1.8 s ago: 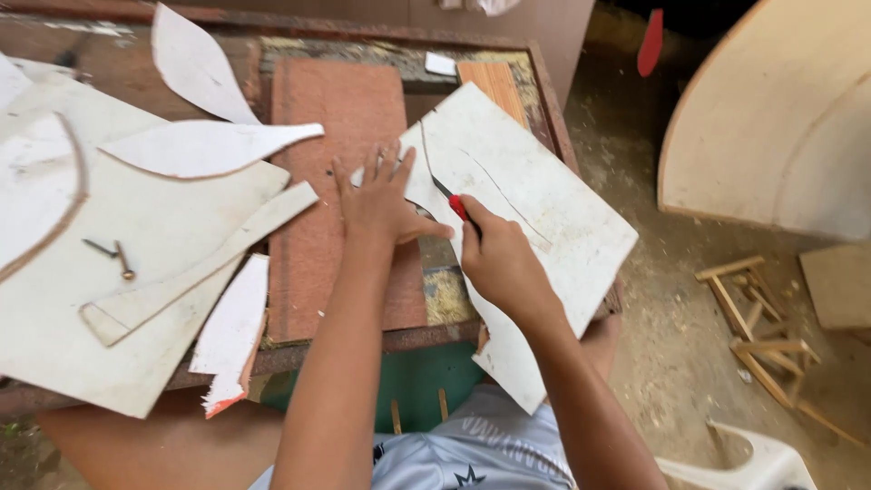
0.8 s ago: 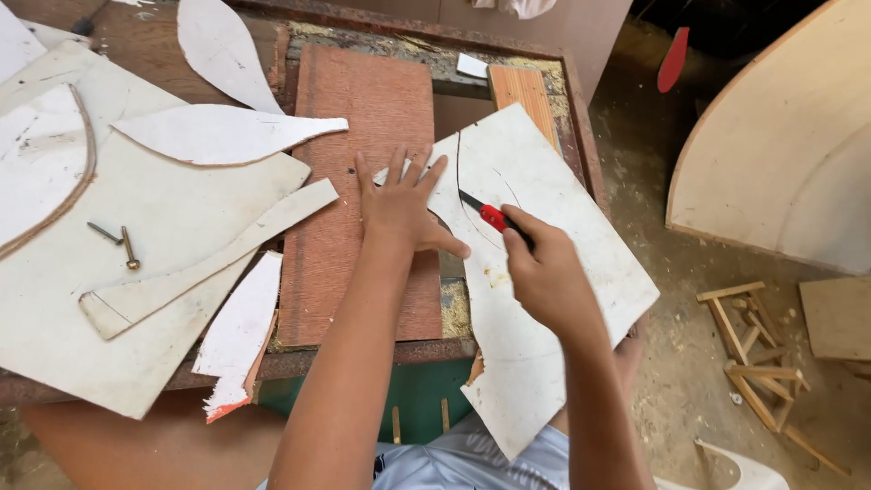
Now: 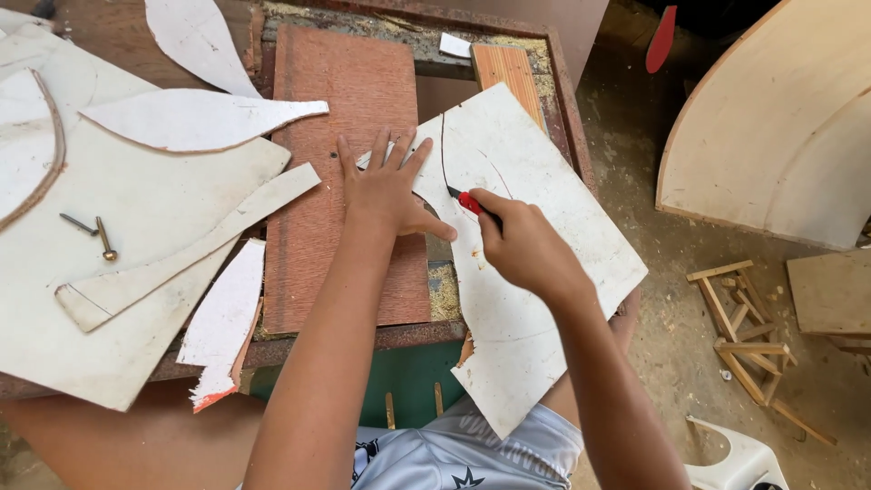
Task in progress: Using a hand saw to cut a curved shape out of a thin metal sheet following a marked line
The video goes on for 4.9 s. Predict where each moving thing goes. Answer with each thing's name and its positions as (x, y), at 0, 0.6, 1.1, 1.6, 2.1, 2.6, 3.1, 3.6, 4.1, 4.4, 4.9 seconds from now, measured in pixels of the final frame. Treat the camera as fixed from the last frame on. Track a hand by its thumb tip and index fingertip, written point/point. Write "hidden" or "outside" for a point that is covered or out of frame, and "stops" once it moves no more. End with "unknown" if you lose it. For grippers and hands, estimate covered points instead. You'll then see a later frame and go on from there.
hand saw with red and black handle: (468, 201) (473, 205) (463, 226) (484, 230) (497, 215) (567, 188) (597, 217) (663, 184) (687, 254) (543, 325) (516, 352)
white sheet with marked curved outline: (524, 245) (515, 265) (526, 275) (522, 296) (516, 299) (503, 295) (515, 306) (519, 307) (524, 276) (507, 278) (498, 281)
left hand: (460, 237)/(431, 143) (456, 246)/(436, 151) (454, 255)/(440, 156) (463, 243)/(442, 195) (462, 241)/(443, 197) (461, 241)/(444, 194) (466, 236)/(455, 190) (463, 237)/(449, 183) (457, 225)/(418, 152) (433, 217)/(417, 152) (437, 219)/(427, 171)
right hand: (480, 223)/(468, 195) (496, 220)/(481, 199) (462, 276)/(444, 245) (473, 273)/(481, 263) (512, 226)/(524, 214) (582, 215)/(600, 199) (625, 279)/(634, 257) (667, 276)/(676, 225) (694, 342)/(723, 278) (558, 403)/(570, 353) (536, 429)/(533, 366)

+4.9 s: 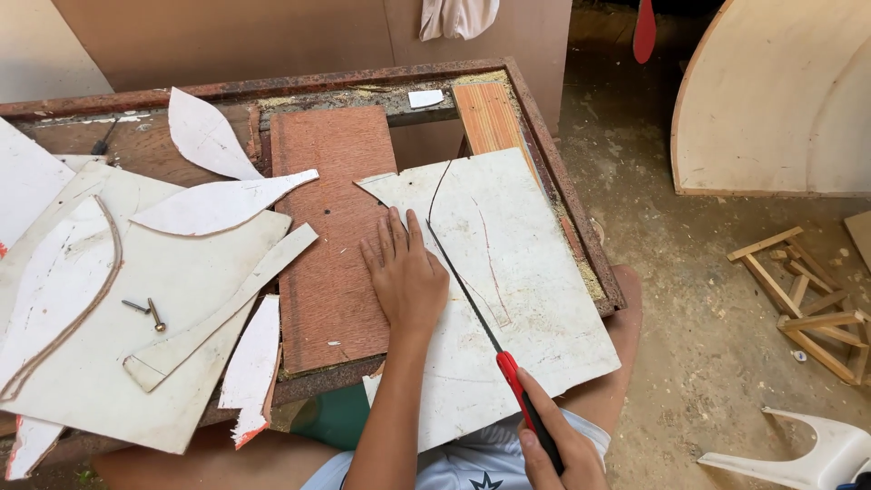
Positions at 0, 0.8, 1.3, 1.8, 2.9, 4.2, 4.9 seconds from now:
hand saw with red and black handle: (504, 359) (493, 360) (497, 362) (505, 334) (504, 351) (495, 350) (499, 357)
left hand: (424, 251)/(408, 211) (423, 254)/(403, 213) (423, 254)/(404, 213) (431, 273)/(420, 233) (431, 264)/(415, 224) stops
right hand: (530, 429)/(522, 371) (512, 431)/(506, 369) (515, 433)/(513, 369) (522, 398)/(518, 341) (530, 415)/(523, 362) (518, 418)/(511, 355) (528, 423)/(511, 365)

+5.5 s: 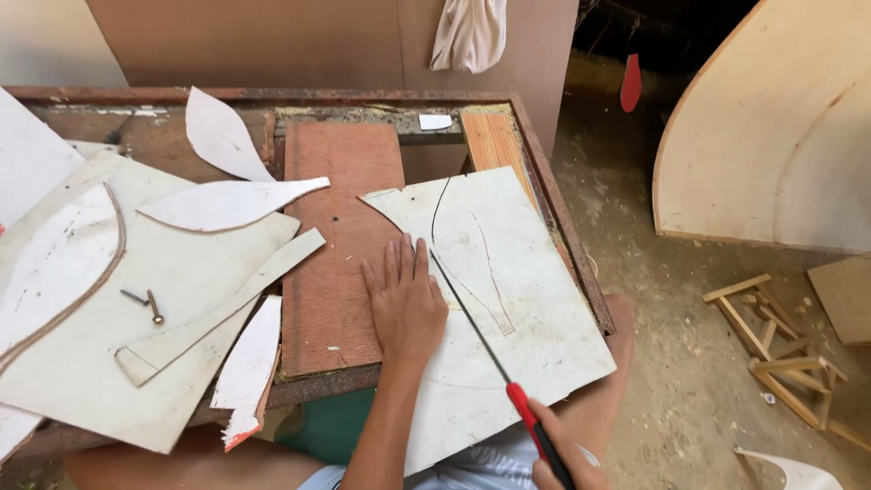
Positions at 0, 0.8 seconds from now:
hand saw with red and black handle: (513, 389) (533, 342)
right hand: (547, 459)/(527, 408) (568, 407)/(555, 347)

